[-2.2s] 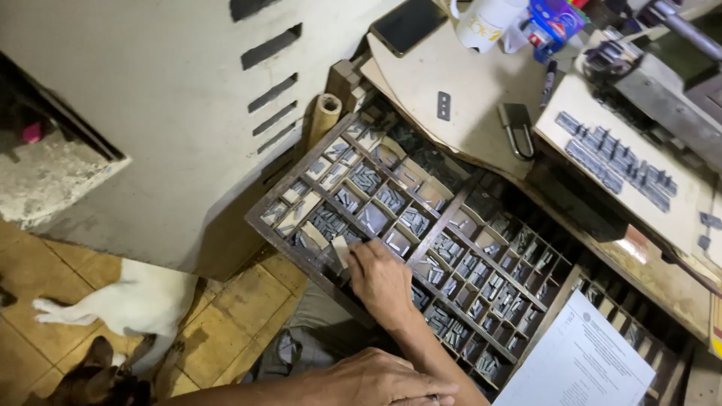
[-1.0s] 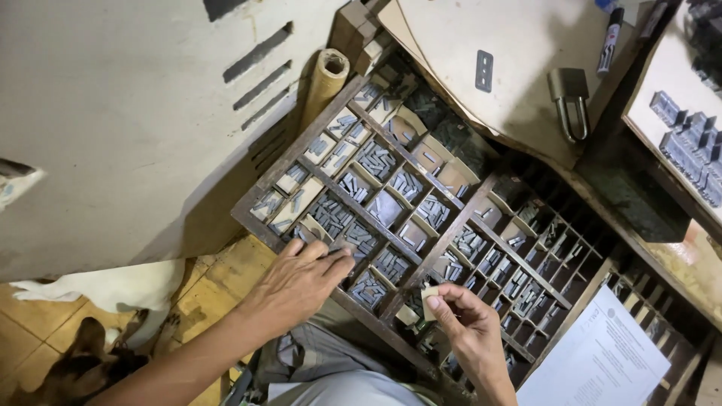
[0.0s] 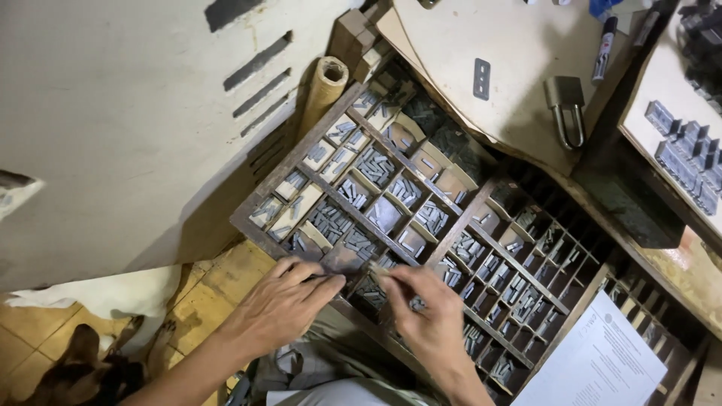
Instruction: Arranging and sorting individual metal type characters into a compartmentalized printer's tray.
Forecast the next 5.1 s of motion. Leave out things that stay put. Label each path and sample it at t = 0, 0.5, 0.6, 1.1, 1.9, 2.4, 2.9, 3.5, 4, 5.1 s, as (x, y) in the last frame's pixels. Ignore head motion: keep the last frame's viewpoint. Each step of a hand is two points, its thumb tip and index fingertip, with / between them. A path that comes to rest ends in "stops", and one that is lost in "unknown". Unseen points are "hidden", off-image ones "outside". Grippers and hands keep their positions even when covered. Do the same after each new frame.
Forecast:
small tan cardboard divider: (379, 274) hidden hidden hidden hidden hidden hidden hidden (345, 259) (345, 259)
left hand: (313, 295)/(339, 279) (292, 274)/(315, 252) (293, 267)/(314, 250) (301, 264)/(313, 256) (280, 269)/(309, 252) (289, 264)/(302, 253) (290, 256)/(304, 244) (293, 261)/(305, 253) (378, 311)/(396, 291) (426, 360)/(439, 344)
right hand: (383, 285)/(381, 272) (351, 255)/(350, 258) (345, 258)/(351, 258) (346, 255)/(357, 267) (350, 272)/(354, 260) (321, 247)/(327, 243) (320, 248)/(324, 247) (321, 254)/(327, 231) (424, 318)/(420, 312) (431, 272)/(428, 275)

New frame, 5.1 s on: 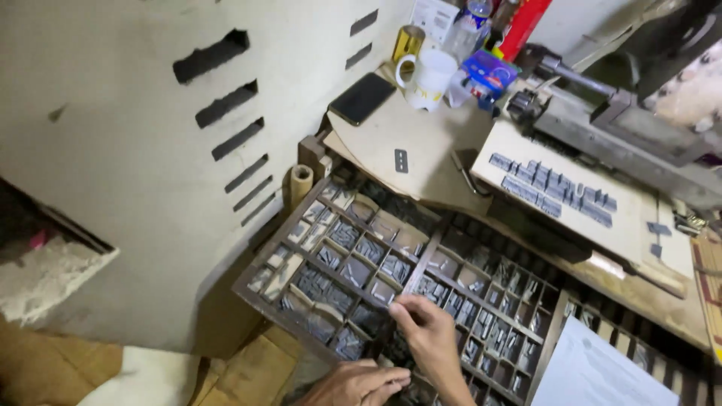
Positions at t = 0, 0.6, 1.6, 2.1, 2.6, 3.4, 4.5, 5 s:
left hand: (395, 383)/(411, 371) (336, 303)/(348, 278) (306, 280)/(305, 254) (305, 283)/(300, 255) (273, 268)/(264, 239) (331, 346)/(347, 311) unknown
right hand: (392, 305)/(392, 310) (366, 237)/(363, 238) (328, 185)/(331, 181) (350, 195)/(348, 198) (337, 260)/(335, 256) (346, 338)/(348, 339) (569, 264)/(566, 255) (541, 218)/(553, 206)

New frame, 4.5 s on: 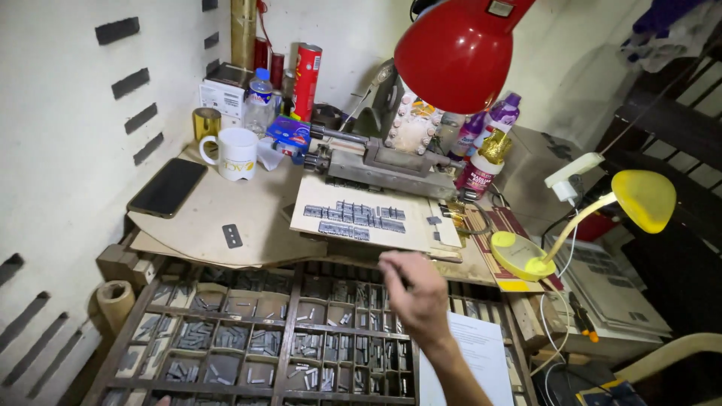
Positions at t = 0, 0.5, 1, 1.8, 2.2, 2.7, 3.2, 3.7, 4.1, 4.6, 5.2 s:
short row of metal type: (359, 235) (355, 231) (359, 237) outside outside outside outside outside outside outside outside
right hand: (378, 270)/(375, 264) (349, 242)/(356, 229) (355, 242)/(358, 226) outside outside outside (311, 318)/(312, 306) (312, 374)/(319, 346) outside outside outside

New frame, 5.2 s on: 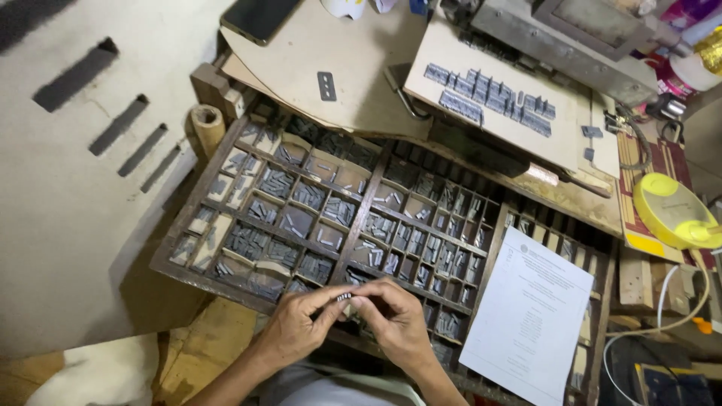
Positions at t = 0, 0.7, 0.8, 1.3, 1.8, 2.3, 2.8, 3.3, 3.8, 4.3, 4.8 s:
small green piece: (363, 308) (363, 308) (363, 308) (371, 292) (360, 276) stops
short row of metal type: (344, 297) (342, 320) (342, 321) (332, 314) (323, 308) (313, 301) (317, 302) (324, 303) (338, 304) (357, 316) (338, 340)
left hand: (346, 304)/(357, 285) (325, 324)/(346, 310) (325, 325)/(347, 310) (327, 328)/(346, 317) (316, 325)/(336, 310) (298, 310)/(318, 289) (300, 310)/(320, 291) (310, 311)/(329, 290) (338, 316)/(346, 298) (358, 322)/(368, 304) (343, 350)/(354, 346)
right hand: (355, 300)/(352, 296) (366, 325)/(372, 294) (362, 325)/(371, 294) (366, 303)/(373, 280) (359, 315)/(360, 312) (341, 314)/(349, 305) (350, 304)/(356, 306) (347, 303)/(354, 290) (387, 313)/(381, 303) (361, 326)/(360, 309) (352, 292)/(347, 291)

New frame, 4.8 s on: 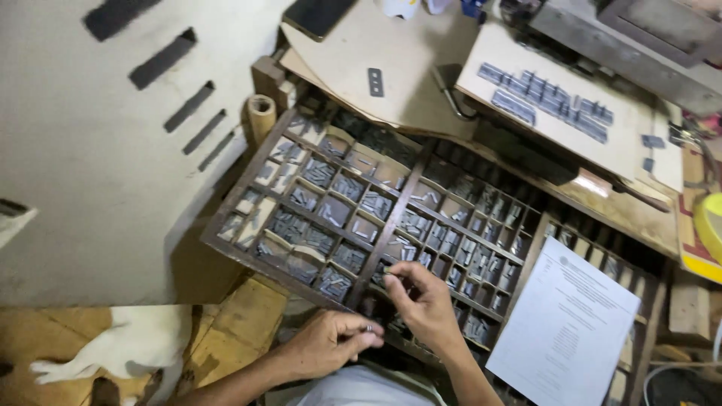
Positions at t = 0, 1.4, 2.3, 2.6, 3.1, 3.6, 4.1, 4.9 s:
short row of metal type: (370, 328) (305, 260) (283, 253) (287, 253) (330, 277) (359, 297) (357, 306) hidden
left hand: (374, 338)/(385, 336) (293, 270)/(310, 247) (276, 264)/(283, 251) (278, 262)/(285, 253) (329, 283)/(344, 272) (362, 306)/(371, 286) (351, 314)/(365, 294) (375, 320)/(388, 299)
right hand: (388, 282)/(383, 281) (315, 250)/(331, 245) (318, 255)/(328, 252) (330, 261)/(333, 247) (363, 290)/(359, 283) (362, 305)/(359, 290) (385, 312)/(380, 308) (439, 323)/(433, 305)

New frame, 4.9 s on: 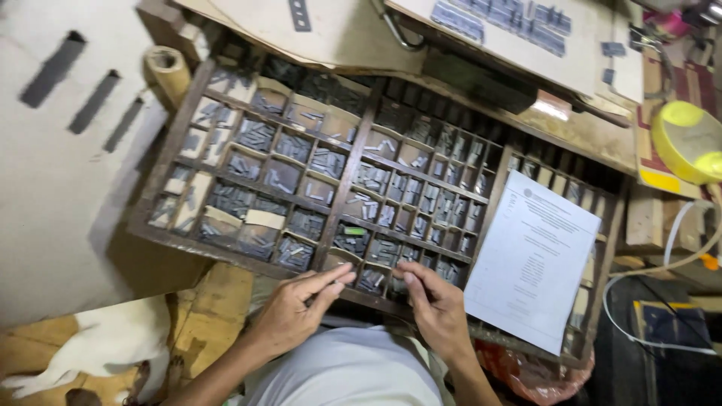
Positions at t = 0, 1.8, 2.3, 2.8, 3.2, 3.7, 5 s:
short row of metal type: (467, 27) (467, 27) (474, 35) (489, 40) (390, 234) (382, 275) (363, 297)
right hand: (407, 279)/(399, 262) (487, 50)/(482, 38) (456, 41)/(467, 31) (473, 60)/(491, 26) (382, 247)/(392, 219) (385, 283)/(384, 268) (449, 245)/(456, 227)

